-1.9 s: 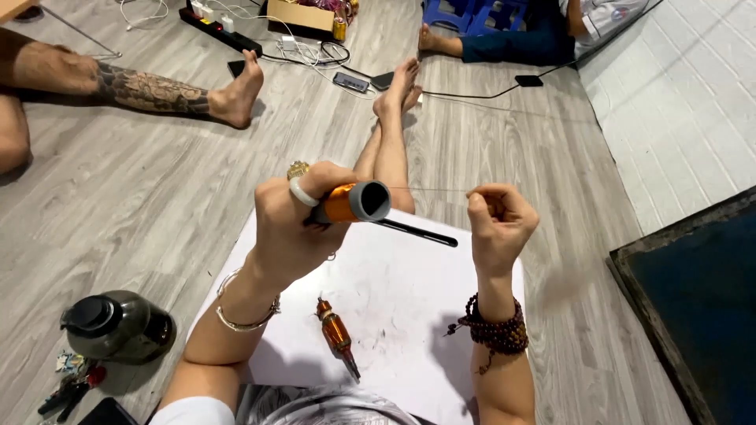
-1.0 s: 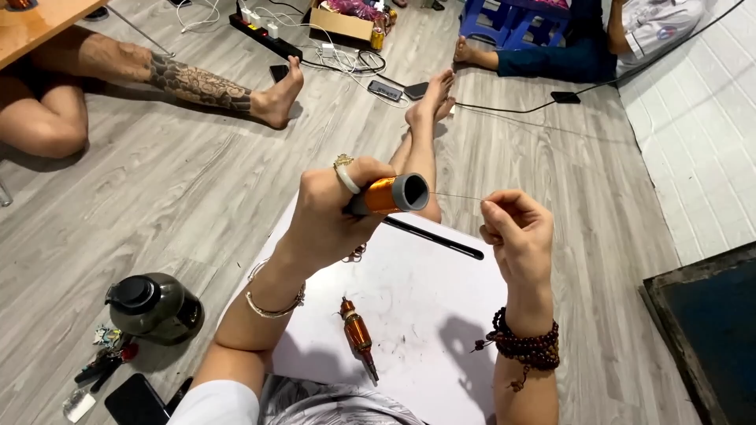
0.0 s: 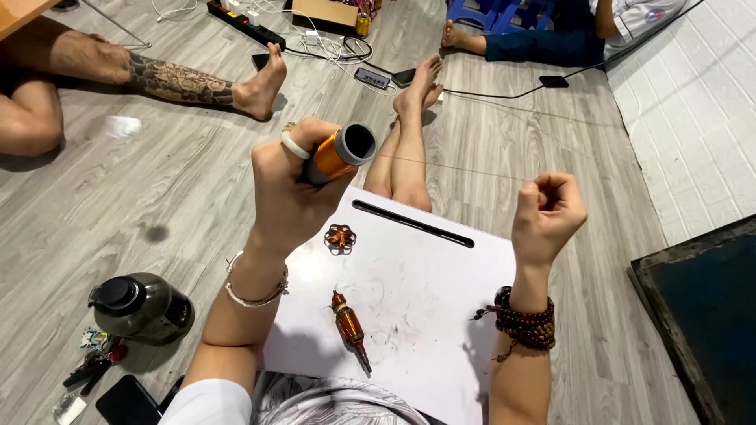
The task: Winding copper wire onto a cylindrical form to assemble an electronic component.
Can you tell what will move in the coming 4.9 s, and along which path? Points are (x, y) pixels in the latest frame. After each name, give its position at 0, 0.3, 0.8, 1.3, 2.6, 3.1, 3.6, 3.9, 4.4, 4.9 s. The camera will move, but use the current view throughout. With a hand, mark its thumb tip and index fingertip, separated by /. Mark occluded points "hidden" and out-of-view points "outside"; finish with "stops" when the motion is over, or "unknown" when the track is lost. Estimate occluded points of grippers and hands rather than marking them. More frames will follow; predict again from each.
grey tube wound with copper wire: (334, 155) (321, 146) (300, 132) (277, 128) (453, 249) (455, 266) (454, 291) (452, 293) (451, 254) (441, 207)
left hand: (353, 151)/(350, 146) (354, 157)/(341, 137) (343, 138)/(313, 127) (322, 135)/(301, 127) (436, 253)/(447, 215) (443, 271)/(451, 224) (444, 298)/(455, 256) (442, 301)/(457, 253) (428, 266)/(449, 226) (429, 222)/(447, 189)
right hand: (529, 184)/(531, 186) (574, 183)/(573, 181) (619, 196)/(619, 195) (618, 203)/(618, 205) (431, 264)/(451, 235) (456, 297)/(456, 225) (479, 273)/(484, 260) (461, 261)/(469, 249) (450, 258)/(455, 243) (438, 239)/(443, 238)

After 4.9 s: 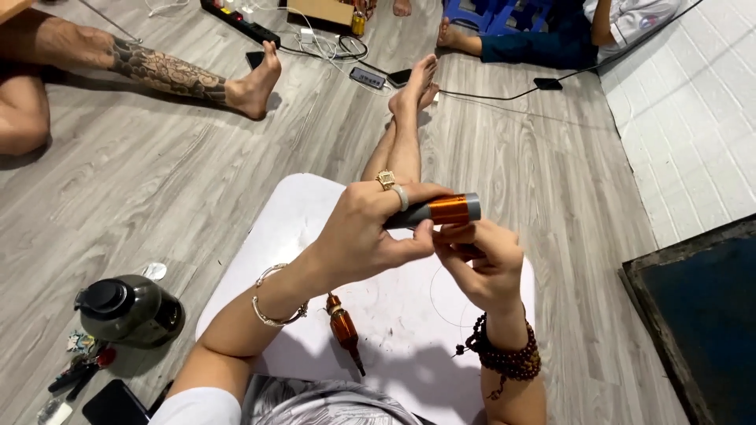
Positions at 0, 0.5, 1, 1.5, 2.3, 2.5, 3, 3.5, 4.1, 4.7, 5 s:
grey tube wound with copper wire: (439, 211) (431, 194) (427, 189) (433, 187) (435, 206) (436, 204) (444, 211) (445, 214) (455, 270) (452, 276) (457, 285)
left hand: (426, 226)/(445, 193) (409, 208)/(441, 176) (413, 202)/(440, 170) (424, 207)/(440, 176) (416, 225)/(470, 180) (417, 218)/(460, 187) (431, 230)/(455, 182) (427, 228)/(462, 199) (444, 277)/(479, 255) (450, 292)/(440, 257) (453, 296)/(455, 259)
right hand: (435, 242)/(440, 241) (440, 226)/(432, 230) (448, 236)/(431, 242) (444, 236)/(428, 244) (444, 249)/(441, 242) (445, 244)/(444, 238) (446, 240)/(437, 245) (448, 236)/(441, 238) (464, 218)/(458, 215) (473, 216)/(471, 210) (466, 216)/(464, 209)

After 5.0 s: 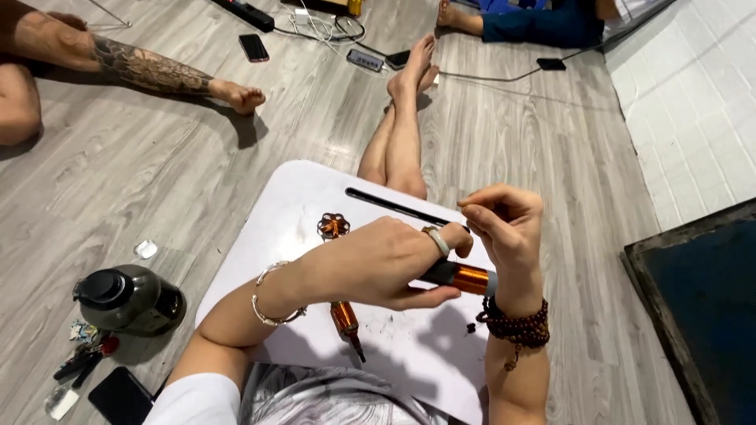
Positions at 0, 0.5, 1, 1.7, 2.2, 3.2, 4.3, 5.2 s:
grey tube wound with copper wire: (458, 276) (456, 258) (445, 256) (450, 266) (424, 237) (438, 216) (432, 209) (450, 219)
left hand: (455, 288)/(456, 250) (449, 275)/(455, 251) (430, 267)/(463, 237) (431, 279)/(459, 255) (417, 251)/(432, 246) (427, 231)/(463, 197) (420, 226)/(450, 189) (434, 237)/(455, 207)
right hand: (467, 208)/(464, 201) (446, 207)/(446, 204) (427, 204)/(428, 201) (447, 194)/(444, 191) (418, 225)/(417, 185) (438, 212)/(440, 227) (423, 196)/(426, 179) (458, 219)/(452, 170)

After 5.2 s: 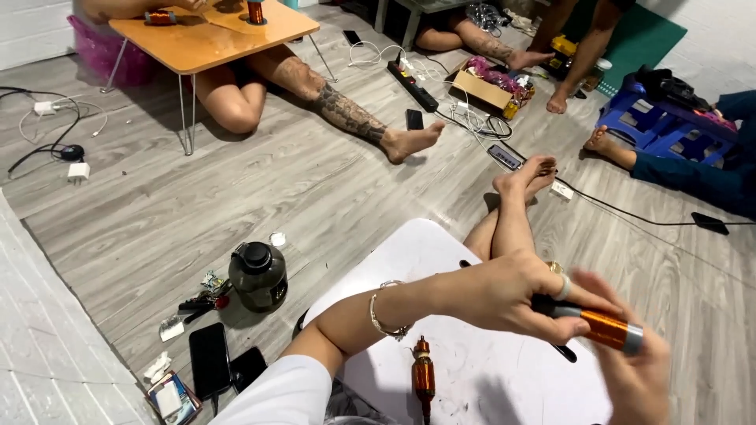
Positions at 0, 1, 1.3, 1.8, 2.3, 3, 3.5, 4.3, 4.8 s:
grey tube wound with copper wire: (593, 323) (564, 320) (562, 303) (560, 278) (547, 231) (488, 169) (491, 171) (471, 156) (541, 247)
left hand: (572, 333)/(600, 315) (546, 332)/(602, 308) (547, 314)/(586, 287) (544, 286)/(580, 258) (534, 243)/(564, 216) (476, 176)/(496, 145) (481, 180)/(501, 147) (461, 166)/(474, 129) (532, 271)/(568, 236)
right hand: (583, 328)/(590, 280) (564, 309)/(564, 307) (574, 299)/(575, 297) (595, 305)/(597, 304) (617, 325)/(619, 328) (626, 336)/(627, 332) (608, 309)/(612, 307) (636, 311)/(638, 311) outside/(662, 322)

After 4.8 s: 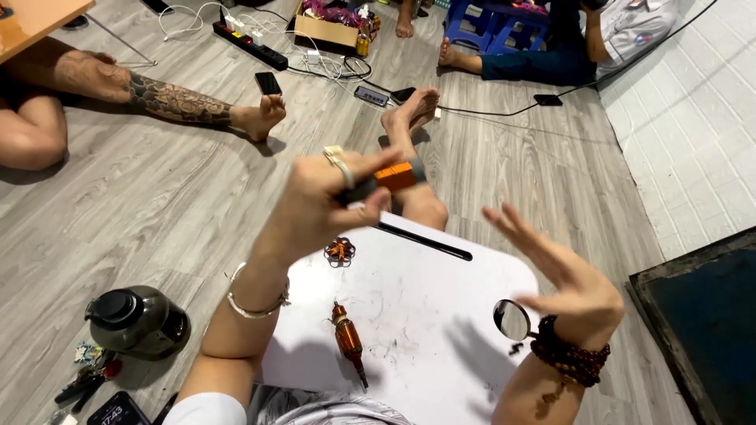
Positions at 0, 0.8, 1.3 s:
grey tube wound with copper wire: (386, 179) (446, 261) (441, 256)
left hand: (389, 205)/(402, 160) (439, 278)/(430, 245) (435, 271)/(443, 237)
right hand: (510, 304)/(503, 203) (456, 260)/(441, 218) (439, 261)/(432, 243)

